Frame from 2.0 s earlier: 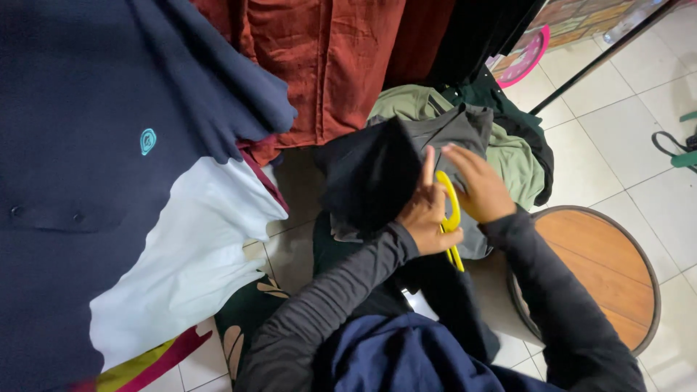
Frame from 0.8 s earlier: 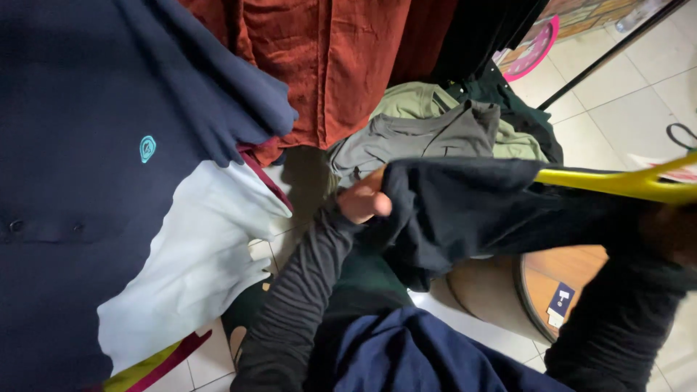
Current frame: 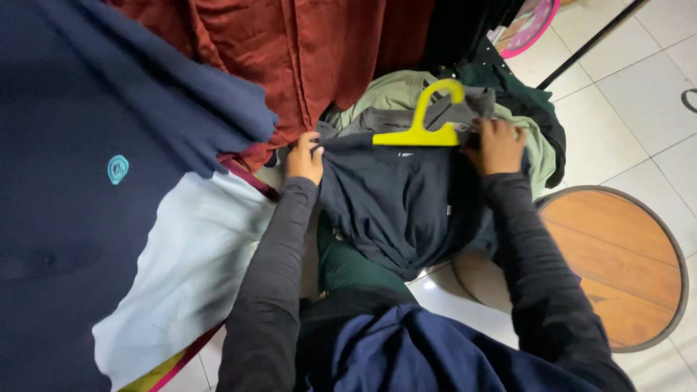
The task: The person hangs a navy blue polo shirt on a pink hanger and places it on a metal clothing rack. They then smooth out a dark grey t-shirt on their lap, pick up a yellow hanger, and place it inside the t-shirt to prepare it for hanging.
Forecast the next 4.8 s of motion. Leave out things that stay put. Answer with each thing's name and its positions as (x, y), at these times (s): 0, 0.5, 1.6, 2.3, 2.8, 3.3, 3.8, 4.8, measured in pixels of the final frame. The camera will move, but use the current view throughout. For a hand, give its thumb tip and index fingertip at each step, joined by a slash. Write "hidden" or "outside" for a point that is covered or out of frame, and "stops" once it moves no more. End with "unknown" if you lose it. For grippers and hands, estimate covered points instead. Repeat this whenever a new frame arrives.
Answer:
dark grey t-shirt: (403, 201) (420, 199) (421, 206) (414, 203) stops
left hand: (327, 153)/(323, 140) (405, 213)/(406, 170) (385, 232)/(393, 184) (386, 232)/(391, 187) (384, 235)/(390, 191) (397, 234)/(405, 190) (404, 210)/(382, 163) (405, 228)/(399, 178)
right hand: (469, 159)/(483, 127) (448, 144)/(455, 120) (478, 140)/(498, 143) (422, 189)/(447, 163) (444, 194)/(480, 167) (415, 195)/(445, 165) (451, 169)/(483, 148) (418, 191)/(448, 169)

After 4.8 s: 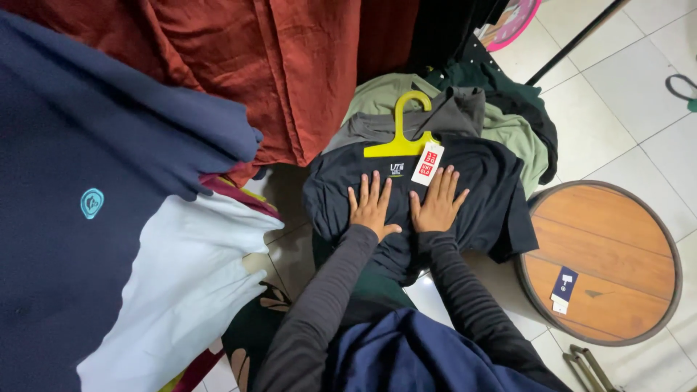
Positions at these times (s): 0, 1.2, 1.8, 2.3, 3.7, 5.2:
left hand: (398, 228)/(389, 178) (387, 227)/(380, 169) (397, 217)/(370, 158) (404, 228)/(384, 171) (389, 239)/(385, 194) (350, 158)/(348, 136)
right hand: (409, 190)/(439, 167) (407, 189)/(422, 162) (438, 166)/(471, 142) (419, 183)/(450, 159) (409, 212)/(430, 179) (430, 191)/(432, 178)

